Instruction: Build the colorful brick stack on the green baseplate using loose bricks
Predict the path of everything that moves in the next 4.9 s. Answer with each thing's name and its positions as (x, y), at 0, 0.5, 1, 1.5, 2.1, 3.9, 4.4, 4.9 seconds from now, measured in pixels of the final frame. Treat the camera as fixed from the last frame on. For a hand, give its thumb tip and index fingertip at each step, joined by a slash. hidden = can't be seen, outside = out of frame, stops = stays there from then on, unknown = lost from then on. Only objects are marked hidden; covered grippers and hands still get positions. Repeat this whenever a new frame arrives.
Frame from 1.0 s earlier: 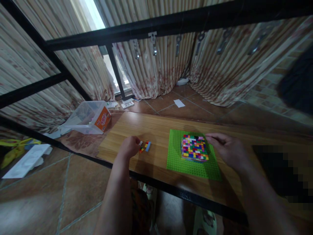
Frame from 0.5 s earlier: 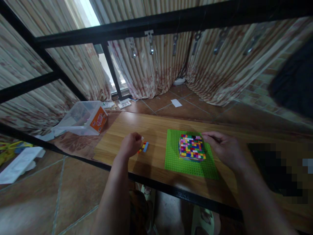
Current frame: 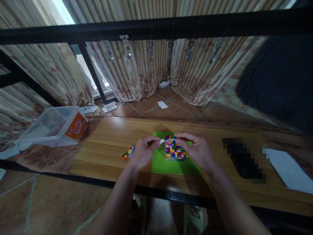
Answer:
white brick: (162, 141) (169, 140) stops
long light blue brick: (132, 151) (132, 151) (132, 151) (132, 151) (132, 151) (132, 151) (133, 150) (137, 141)
small yellow brick: (129, 151) (129, 151) (129, 151) (129, 151) (129, 151) (129, 151) (133, 148) (137, 145)
left hand: (161, 142)/(163, 143) (164, 136)/(166, 137) (166, 136)/(170, 136) (167, 137)/(170, 137) (168, 138)/(169, 136) (164, 133)/(167, 133) (133, 153)/(131, 151) (138, 143)/(138, 149)
right hand: (176, 140)/(173, 138) (174, 139)/(170, 139) (172, 139)/(171, 137) (174, 136)/(172, 135) (171, 136)/(170, 136) (179, 134)/(176, 138) (188, 130)/(185, 131) (183, 130)/(181, 131)

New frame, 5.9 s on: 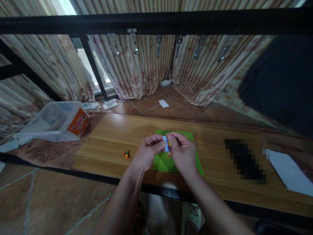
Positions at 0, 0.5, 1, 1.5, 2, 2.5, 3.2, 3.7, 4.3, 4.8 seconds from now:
long light blue brick: (166, 144) (122, 130) (141, 134) (177, 137) (184, 138) stops
small yellow brick: (169, 145) (155, 148) (145, 151) stops
small pink brick: hidden hidden (142, 146) (142, 146) (142, 146) (142, 146) (142, 146) (142, 146) (142, 146) (157, 142)
left hand: (171, 143)/(169, 144) (124, 129)/(121, 126) (143, 136)/(138, 133) (175, 140)/(172, 136) (175, 135)/(175, 132) (178, 136)/(178, 135) (178, 137)/(179, 135) (177, 138)/(179, 136) (136, 146)/(142, 144) unknown
right hand: (169, 136)/(166, 138) (143, 153)/(140, 157) (154, 145)/(149, 148) (184, 139)/(180, 138) (190, 139)/(187, 139) (188, 139)/(185, 138) (187, 135)/(185, 137) (186, 136)/(185, 137) (192, 134)/(189, 136) (195, 132)/(193, 133)

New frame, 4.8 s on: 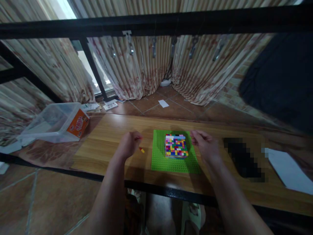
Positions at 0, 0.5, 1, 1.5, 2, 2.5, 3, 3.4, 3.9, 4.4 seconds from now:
small yellow brick: (143, 151) (143, 151) (143, 151) (143, 151) (143, 151) (143, 151) (143, 151) (143, 151) (143, 151) (148, 144)
small pink brick: (155, 142) (174, 136) (168, 133) (166, 136) (167, 138) (168, 138) hidden hidden hidden hidden
small red brick: (141, 148) (141, 148) (141, 148) (141, 148) (141, 148) (141, 148) (141, 148) (141, 148) (140, 149) (145, 143)
right hand: (191, 131)/(190, 132) (178, 136)/(174, 134) (190, 131)/(187, 132) (184, 133)/(181, 134) (183, 133)/(182, 134) (182, 134)/(183, 134) (188, 131)/(184, 135) (187, 132)/(184, 137) (190, 130)/(189, 131) (187, 130)/(185, 131)

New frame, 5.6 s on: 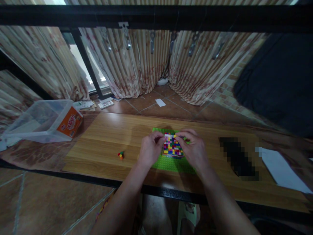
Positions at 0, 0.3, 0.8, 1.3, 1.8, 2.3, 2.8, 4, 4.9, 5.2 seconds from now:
small green brick: (122, 153) (122, 153) (122, 153) (122, 153) (122, 153) (122, 153) (122, 153) (122, 153) (125, 153) (130, 147)
left hand: (164, 139)/(166, 139) (163, 139)/(168, 140) (164, 140)/(170, 140) (164, 140)/(167, 142) (163, 139)/(167, 138) (165, 137)/(168, 136) (166, 138)/(168, 135) (164, 140)/(166, 132) (125, 156)/(125, 155) (131, 150)/(131, 152)
right hand: (177, 137)/(174, 137) (172, 138)/(170, 137) (172, 136)/(172, 134) (170, 134)/(170, 134) (170, 134)/(170, 134) (170, 135)/(170, 134) (171, 135)/(170, 134) (167, 134)/(169, 134) (178, 132)/(177, 130) (181, 130)/(179, 129)

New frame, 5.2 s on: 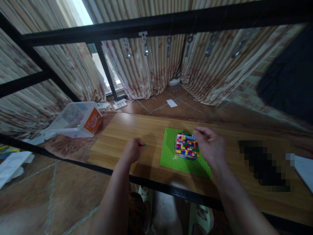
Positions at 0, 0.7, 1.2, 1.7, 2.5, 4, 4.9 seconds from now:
small green brick: (144, 145) (165, 140) (185, 135) (177, 138) (178, 138) hidden hidden
small red brick: hidden hidden (175, 138) (170, 137) (175, 137) (181, 136) (188, 137)
left hand: (144, 147)/(145, 149) (179, 144)/(177, 146) (173, 140)/(175, 141) (171, 139)/(172, 139) (176, 140)/(177, 142) (183, 138)/(181, 137) (178, 136)/(178, 134)
right hand: (195, 131)/(192, 129) (177, 141)/(174, 140) (185, 134)/(184, 134) (178, 135)/(177, 135) (180, 134)/(179, 134) (183, 137)/(175, 134) (188, 139)/(186, 138)

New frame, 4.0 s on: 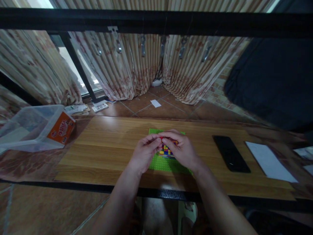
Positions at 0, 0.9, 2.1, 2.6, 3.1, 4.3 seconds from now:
small red brick: (161, 138) (169, 138) hidden hidden hidden hidden
small yellow brick: hidden (159, 139) (161, 139) (166, 137) (165, 137) (170, 138)
right hand: (164, 139)/(157, 137) (171, 139)/(168, 138) (167, 139)/(168, 135) (170, 136)/(167, 133) (167, 139)/(164, 139) (171, 139)/(170, 140)

